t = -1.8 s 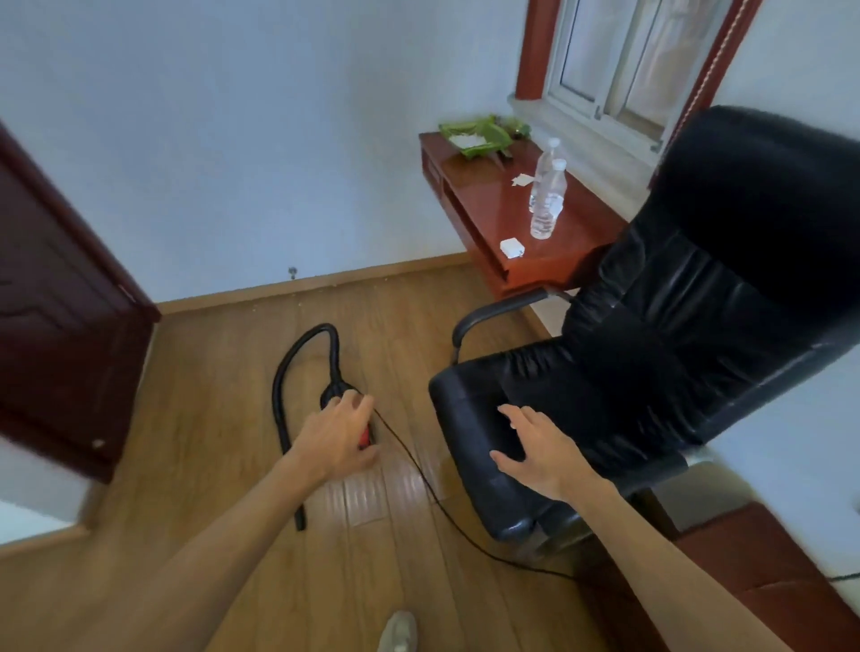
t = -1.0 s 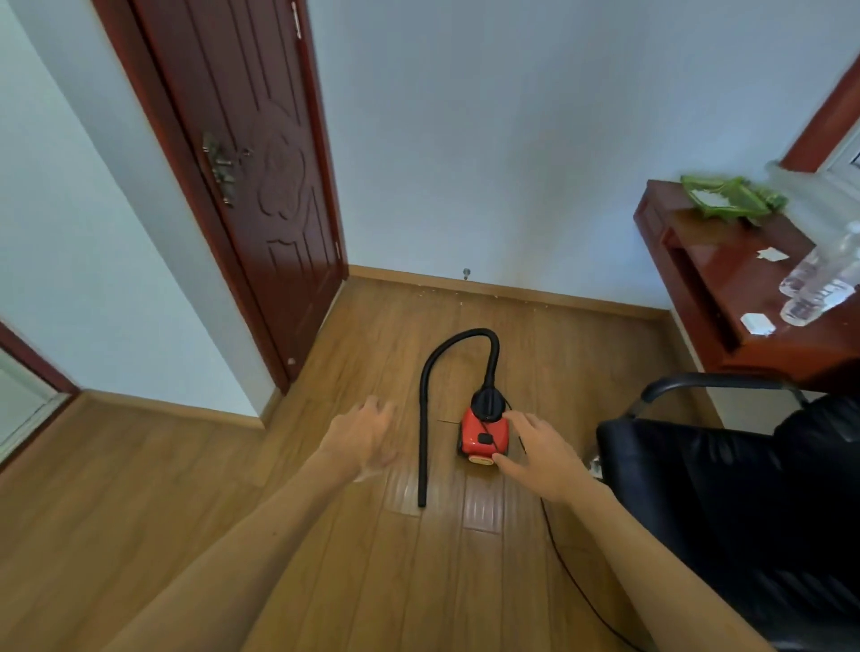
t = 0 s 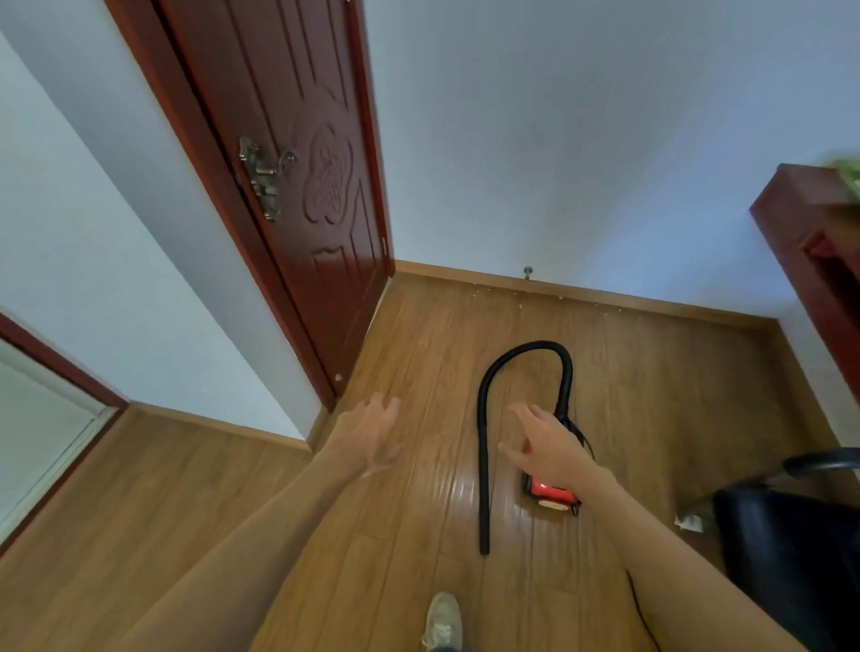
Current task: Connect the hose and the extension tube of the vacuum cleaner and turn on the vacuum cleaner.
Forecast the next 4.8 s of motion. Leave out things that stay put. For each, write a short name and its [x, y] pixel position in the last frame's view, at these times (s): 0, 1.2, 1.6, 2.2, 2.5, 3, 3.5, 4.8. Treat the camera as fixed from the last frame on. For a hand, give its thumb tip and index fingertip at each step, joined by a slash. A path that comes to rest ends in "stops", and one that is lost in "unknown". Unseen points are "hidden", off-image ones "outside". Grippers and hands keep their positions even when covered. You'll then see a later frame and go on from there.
left hand: [405, 442]/[396, 403] [446, 273]/[449, 257] [481, 259]/[490, 245] [537, 257]/[547, 249] [548, 260]/[564, 256] [536, 306]/[556, 312] [511, 380]/[524, 389] [480, 423]/[489, 433]
right hand: [500, 442]/[508, 401] [504, 293]/[521, 278] [528, 284]/[548, 275] [564, 293]/[589, 297] [562, 301]/[585, 311] [522, 347]/[540, 372] [502, 440]/[492, 446] [491, 457]/[481, 463]

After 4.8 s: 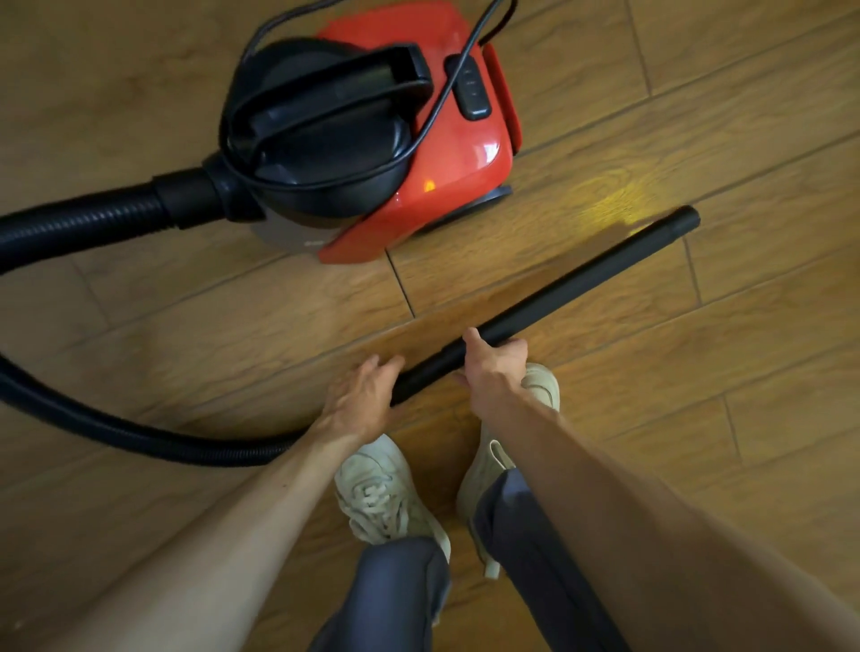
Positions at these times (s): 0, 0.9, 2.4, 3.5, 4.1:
black vacuum hose with extension tube: [437, 366] [246, 441] outside [263, 364] [262, 349]
left hand: [403, 404]/[403, 366] [293, 638]/[269, 557] [12, 624]/[82, 554] [318, 317]/[339, 307] [327, 305]/[346, 299]
right hand: [465, 328]/[488, 341] [83, 462]/[238, 290] outside [443, 212]/[461, 75] [434, 210]/[456, 77]

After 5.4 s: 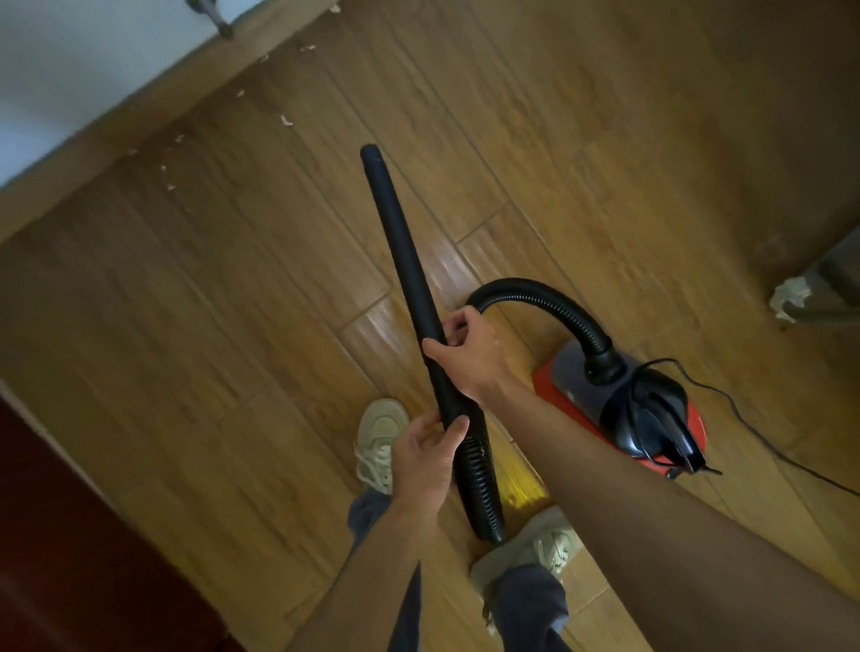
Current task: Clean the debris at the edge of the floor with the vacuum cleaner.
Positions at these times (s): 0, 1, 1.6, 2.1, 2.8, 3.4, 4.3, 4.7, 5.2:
black vacuum hose with extension tube: [437, 356] [240, 312] [255, 309] [214, 306] [165, 284] [200, 271] [266, 271] [216, 258] [210, 207]
left hand: [470, 421]/[461, 416] [297, 359]/[277, 360] [276, 332]/[264, 334] [221, 319]/[212, 323] [173, 291]/[163, 297] [210, 281]/[200, 286] [274, 301]/[261, 296] [223, 279]/[212, 277] [216, 228]/[204, 226]
right hand: [423, 341]/[443, 330] [228, 314]/[240, 289] [239, 301]/[250, 280] [195, 292]/[209, 269] [139, 274]/[152, 250] [183, 252]/[188, 231] [262, 250]/[284, 243] [210, 231]/[233, 222] [205, 180]/[228, 173]

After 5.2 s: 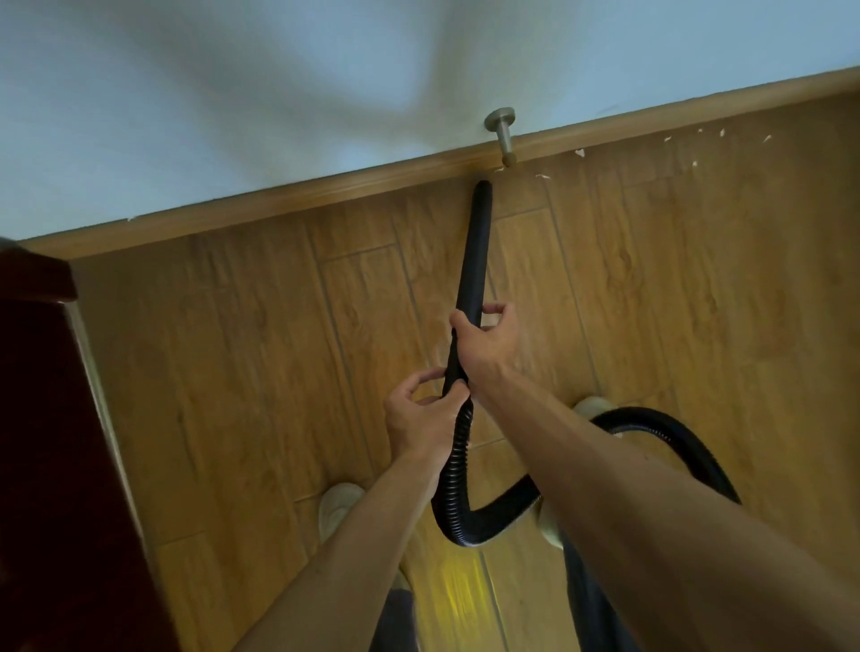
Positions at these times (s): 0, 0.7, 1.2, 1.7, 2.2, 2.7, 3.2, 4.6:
black vacuum hose with extension tube: [460, 347] [548, 333] [582, 297] [629, 277] [694, 256] [713, 273] [714, 242] [793, 206]
left hand: [471, 383]/[456, 372] [568, 368]/[552, 352] [601, 326]/[584, 312] [653, 301]/[634, 287] [713, 282]/[702, 265] [731, 302]/[722, 283] [736, 266]/[720, 251] [825, 216]/[811, 206]
right hand: [458, 311]/[481, 311] [544, 298]/[563, 302] [580, 263]/[596, 268] [631, 245]/[644, 253] [691, 229]/[703, 239] [709, 247]/[721, 259] [712, 209]/[721, 222] [785, 182]/[791, 204]

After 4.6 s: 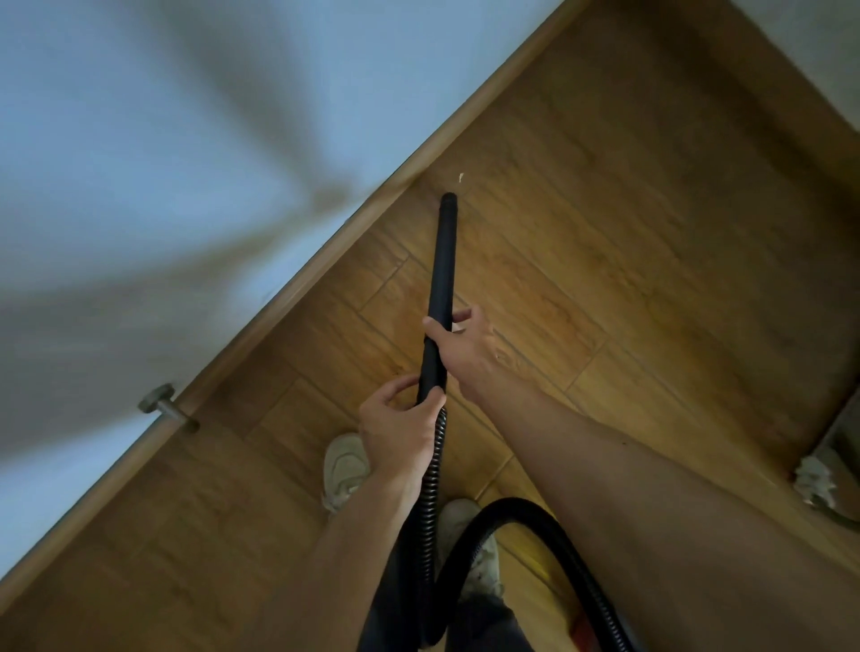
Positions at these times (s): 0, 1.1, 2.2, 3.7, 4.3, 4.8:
black vacuum hose with extension tube: [434, 356] [486, 258] [553, 188] [513, 212] [525, 265] [472, 263]
left hand: [444, 383]/[431, 376] [502, 277]/[492, 268] [571, 202]/[560, 194] [526, 229]/[518, 217] [534, 289]/[527, 272] [483, 287]/[475, 274]
right hand: [428, 316]/[453, 321] [477, 227]/[497, 233] [546, 156]/[560, 165] [506, 178]/[524, 184] [532, 235]/[543, 243] [467, 233]/[481, 237]

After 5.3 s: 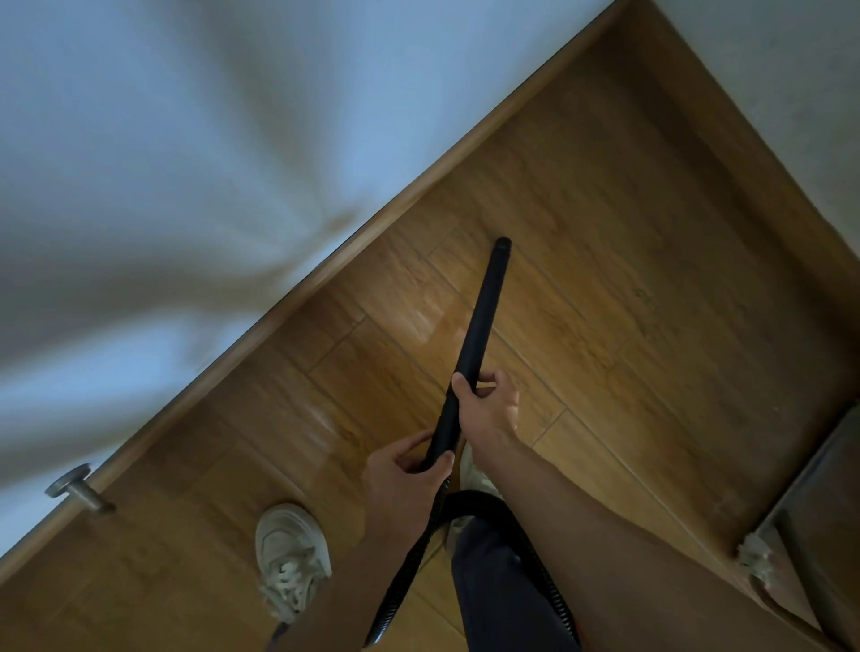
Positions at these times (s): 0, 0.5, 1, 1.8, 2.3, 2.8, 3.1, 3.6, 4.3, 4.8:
black vacuum hose with extension tube: [451, 410] [355, 444] [345, 490] [331, 492] [357, 540] [283, 571] [257, 587] outside outside outside
left hand: [456, 452]/[446, 428] [355, 494]/[347, 467] [337, 549]/[329, 519] [336, 553]/[320, 528] [364, 607]/[356, 581] [278, 641]/[271, 614] outside/[243, 626] outside outside outside
right hand: [460, 371]/[471, 380] [356, 396]/[375, 400] [351, 443]/[368, 447] [322, 446]/[345, 443] [360, 486]/[375, 488] [280, 514]/[302, 510] [255, 532]/[282, 521] [250, 598]/[276, 594] [147, 641]/[179, 629] outside

